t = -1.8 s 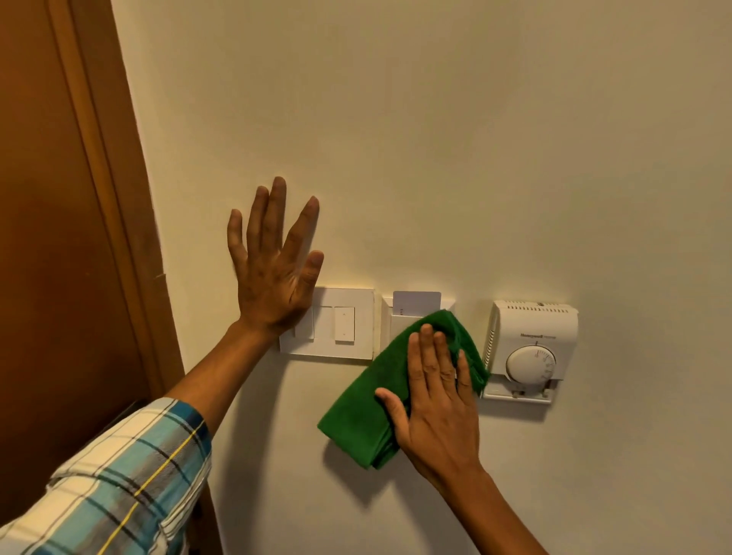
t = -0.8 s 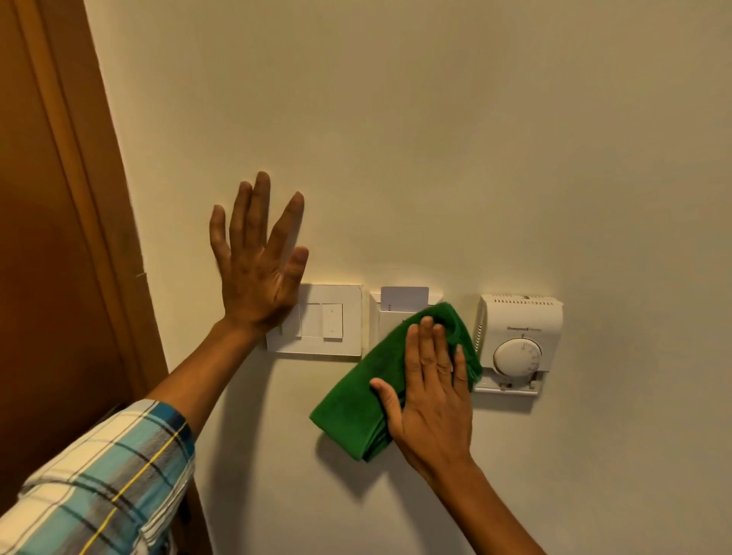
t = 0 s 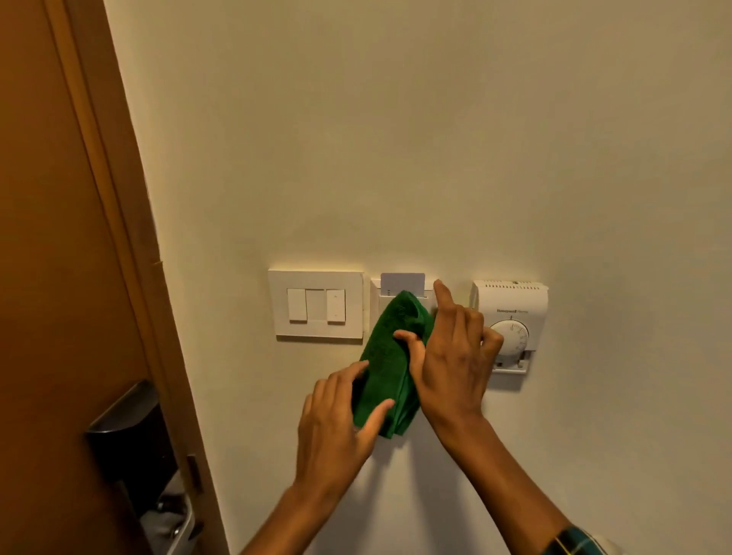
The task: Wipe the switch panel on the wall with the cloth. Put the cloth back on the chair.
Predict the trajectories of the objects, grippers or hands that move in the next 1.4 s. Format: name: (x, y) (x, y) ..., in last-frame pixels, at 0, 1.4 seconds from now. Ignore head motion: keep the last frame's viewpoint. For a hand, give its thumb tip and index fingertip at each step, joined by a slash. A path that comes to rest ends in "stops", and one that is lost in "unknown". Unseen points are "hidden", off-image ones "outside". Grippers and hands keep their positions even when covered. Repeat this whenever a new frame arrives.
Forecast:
green cloth: (391, 362) outside
left hand: (389, 403)/(367, 363) outside
right hand: (402, 328)/(441, 288) outside

